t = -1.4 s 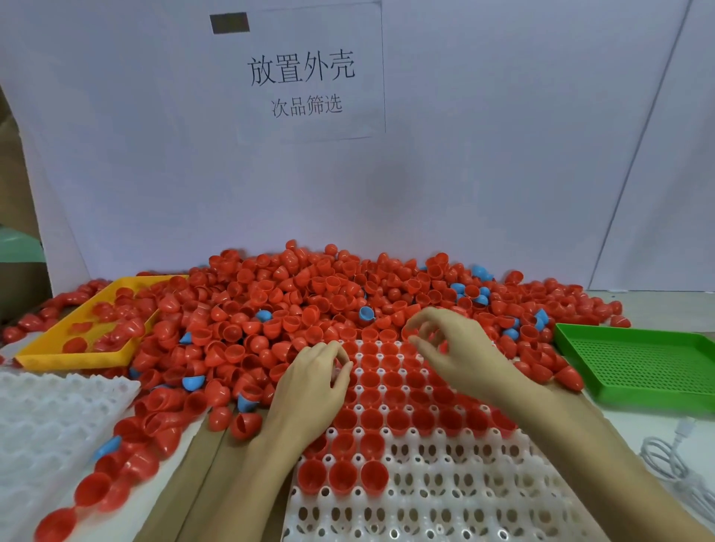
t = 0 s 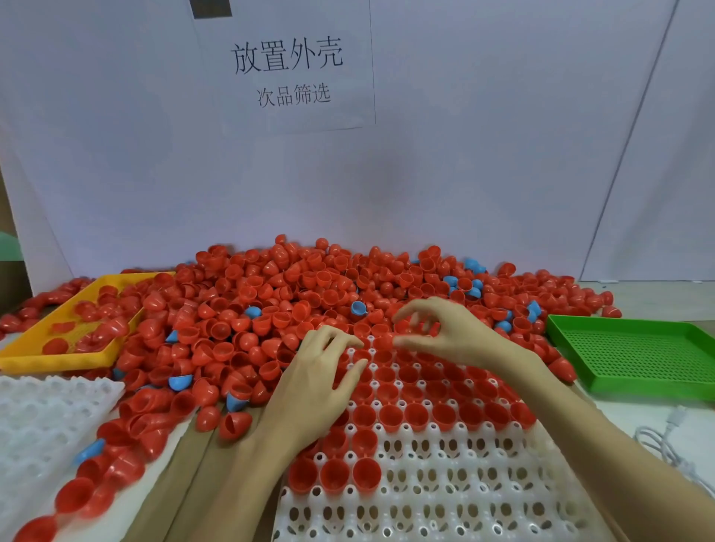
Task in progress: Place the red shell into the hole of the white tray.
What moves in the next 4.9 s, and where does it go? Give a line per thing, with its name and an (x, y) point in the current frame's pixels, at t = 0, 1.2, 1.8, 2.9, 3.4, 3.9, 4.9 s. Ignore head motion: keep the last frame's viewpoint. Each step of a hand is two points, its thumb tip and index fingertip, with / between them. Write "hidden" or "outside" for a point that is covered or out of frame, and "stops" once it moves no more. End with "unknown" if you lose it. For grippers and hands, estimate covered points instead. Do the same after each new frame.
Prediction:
red hinged shell pair: (380, 339) (399, 368) (407, 358) (402, 355) (258, 320) hidden hidden
left hand: (365, 359)/(365, 345) (383, 333)/(394, 397) (411, 365)/(403, 341) (402, 366)/(391, 337) (276, 300)/(263, 306) (233, 274)/(225, 276) (418, 371)/(413, 324)
right hand: (395, 342)/(395, 322) (421, 362)/(407, 363) (421, 366)/(411, 355) (418, 380)/(407, 336) (415, 390)/(398, 381) (406, 393)/(393, 397) (425, 363)/(413, 338)

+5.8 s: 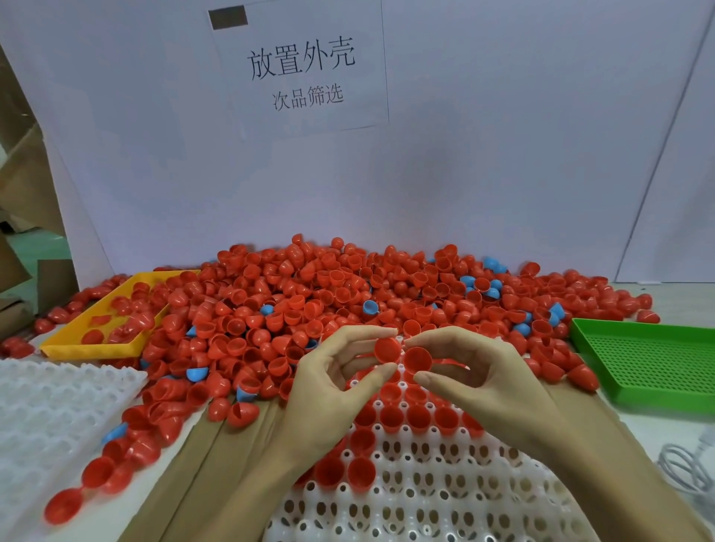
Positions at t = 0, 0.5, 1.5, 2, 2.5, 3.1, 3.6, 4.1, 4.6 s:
red hinged shell pair: (402, 354) (402, 359) (405, 369) (405, 380) (393, 460) (392, 466) (392, 459) stops
left hand: (393, 365)/(390, 330) (383, 350)/(396, 375) (401, 366)/(410, 387) (365, 333)/(399, 382) (365, 352)/(367, 388) (383, 380)/(384, 374) (378, 307)/(379, 314) (399, 292)/(394, 299) (415, 328)/(429, 329)
right hand: (418, 378)/(409, 345) (416, 372)/(413, 344) (413, 366)/(417, 415) (418, 393)/(407, 384) (389, 451)/(388, 444) (388, 455)/(389, 446) (442, 353)/(431, 375) (482, 317)/(462, 344) (446, 337)/(439, 311)

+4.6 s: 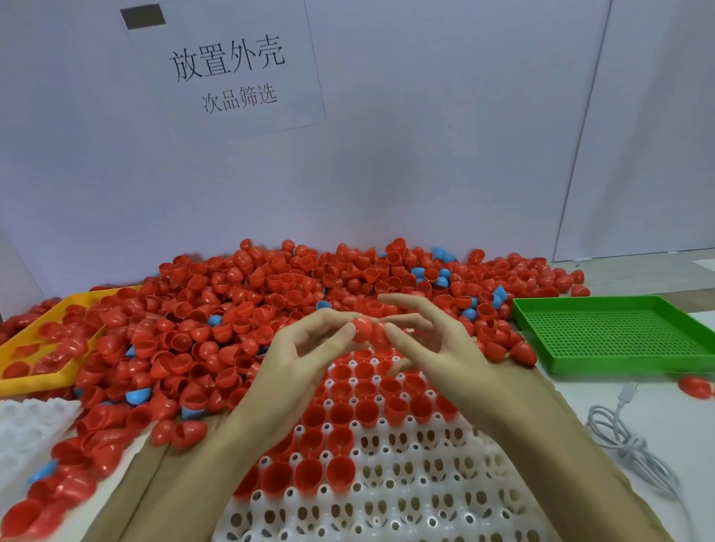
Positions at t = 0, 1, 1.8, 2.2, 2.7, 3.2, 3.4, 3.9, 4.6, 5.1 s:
red hinged shell pair: (370, 332) (354, 346) (357, 352) (363, 360) (386, 389) (372, 458) stops
red hinged shell pair: hidden hidden hidden hidden hidden hidden hidden hidden (362, 319) (371, 387)
left hand: (350, 324)/(367, 323) (351, 365)/(342, 328) (345, 350)/(346, 335) (321, 334)/(353, 348) (345, 384)/(342, 360) (340, 381)/(338, 377) (338, 377)/(338, 376) (339, 376)/(338, 378) (335, 366)/(334, 367) (359, 381)/(363, 355)
right hand: (383, 329)/(377, 304) (371, 348)/(360, 337) (367, 360)/(369, 325) (372, 363)/(361, 349) (383, 389)/(373, 382) (364, 452)/(361, 442) (359, 401)/(365, 407) (360, 306)/(354, 291) (360, 314)/(346, 299) (362, 369)/(360, 356)

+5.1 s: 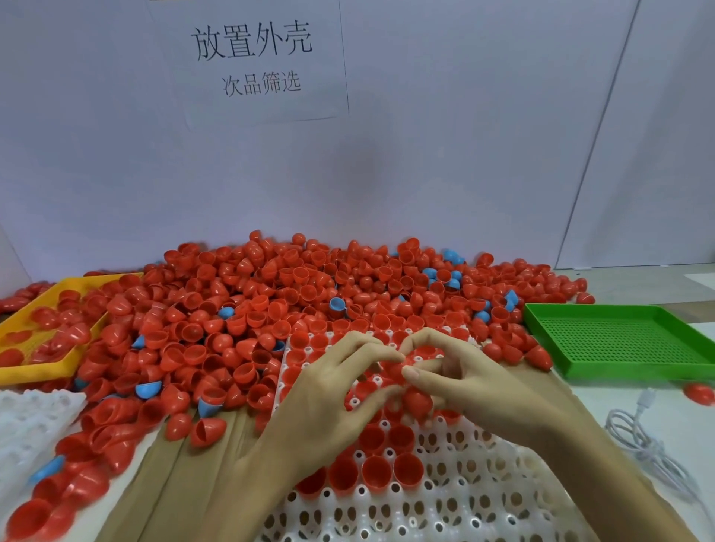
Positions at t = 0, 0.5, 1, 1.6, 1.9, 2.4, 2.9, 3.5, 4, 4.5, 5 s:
red hinged shell pair: (409, 387) (404, 367) (397, 354) (418, 354) (423, 394) (437, 455) stops
red hinged shell pair: hidden hidden hidden hidden hidden hidden hidden (385, 300) (378, 290) (423, 351) (417, 357)
left hand: (398, 381)/(402, 355) (399, 374)/(392, 377) (378, 338)/(404, 377) (340, 327)/(360, 346) (373, 371)/(370, 366) (386, 395)/(384, 369) (387, 390)/(386, 375) (377, 302)/(389, 300) (373, 293)/(369, 292) (415, 362)/(407, 363) (407, 368)/(403, 336)
right hand: (402, 368)/(395, 355) (412, 362)/(403, 350) (407, 364)/(409, 349) (418, 362)/(410, 362) (428, 397)/(424, 391) (431, 448)/(429, 436) (439, 347)/(437, 378) (456, 320)/(449, 360) (459, 319)/(452, 347) (418, 364)/(410, 340) (416, 378)/(408, 348)

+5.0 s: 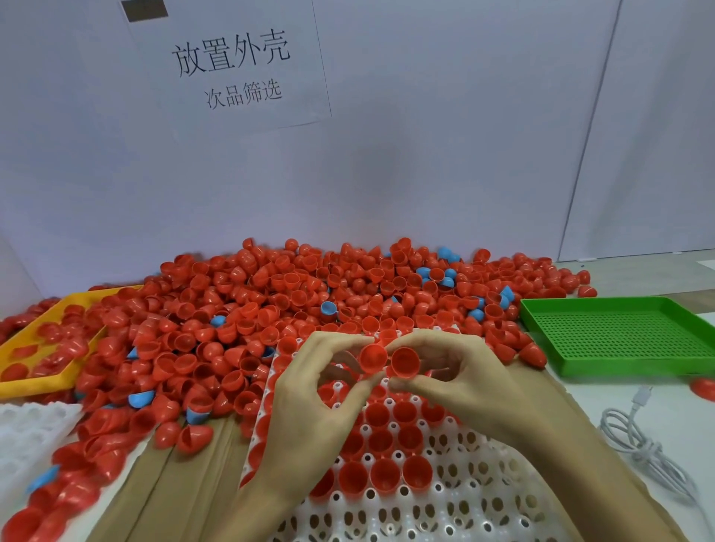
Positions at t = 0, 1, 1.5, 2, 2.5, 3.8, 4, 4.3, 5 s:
red hinged shell pair: (389, 361) (385, 372) (402, 376) (446, 456) stops
red hinged shell pair: hidden hidden hidden hidden hidden (371, 367) (365, 373) (357, 365) (339, 363)
left hand: (379, 372)/(373, 340) (382, 375)/(381, 340) (370, 375)/(374, 346) (321, 342)/(350, 344) (361, 393)/(361, 367) (382, 415)/(360, 351) (377, 397)/(354, 354) (363, 384)/(343, 344) (340, 363)/(374, 355)
right hand: (389, 381)/(382, 352) (394, 380)/(387, 367) (408, 386)/(409, 378) (437, 460)/(437, 441) (412, 380)/(428, 394) (381, 355)/(370, 359) (379, 359)/(375, 370) (382, 360)/(363, 341) (382, 361)/(368, 345)

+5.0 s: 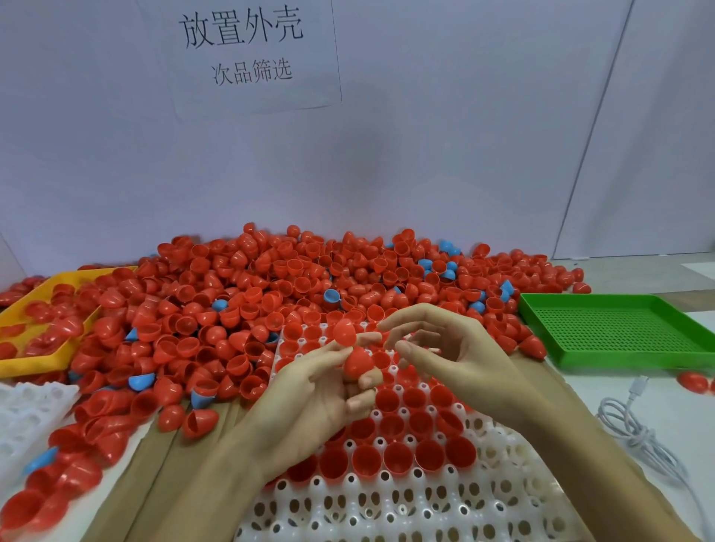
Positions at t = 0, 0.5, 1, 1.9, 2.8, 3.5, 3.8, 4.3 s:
red hinged shell pair: (352, 349) (358, 350) (422, 345) (488, 442) (483, 435) stops
red hinged shell pair: hidden hidden hidden hidden hidden (397, 275) (369, 342) (375, 347)
left hand: (355, 348)/(388, 341) (359, 342)/(389, 360) (358, 338)/(390, 347) (302, 341)/(303, 339) (302, 332)/(305, 334) (311, 336)/(316, 334) (374, 371)/(359, 322) (374, 368)/(366, 335)
right hand: (398, 347)/(385, 330) (382, 363)/(379, 349) (437, 359)/(433, 351) (459, 426)/(458, 414) (418, 281)/(402, 277) (410, 278)/(400, 260) (398, 347)/(377, 323) (401, 354)/(387, 329)

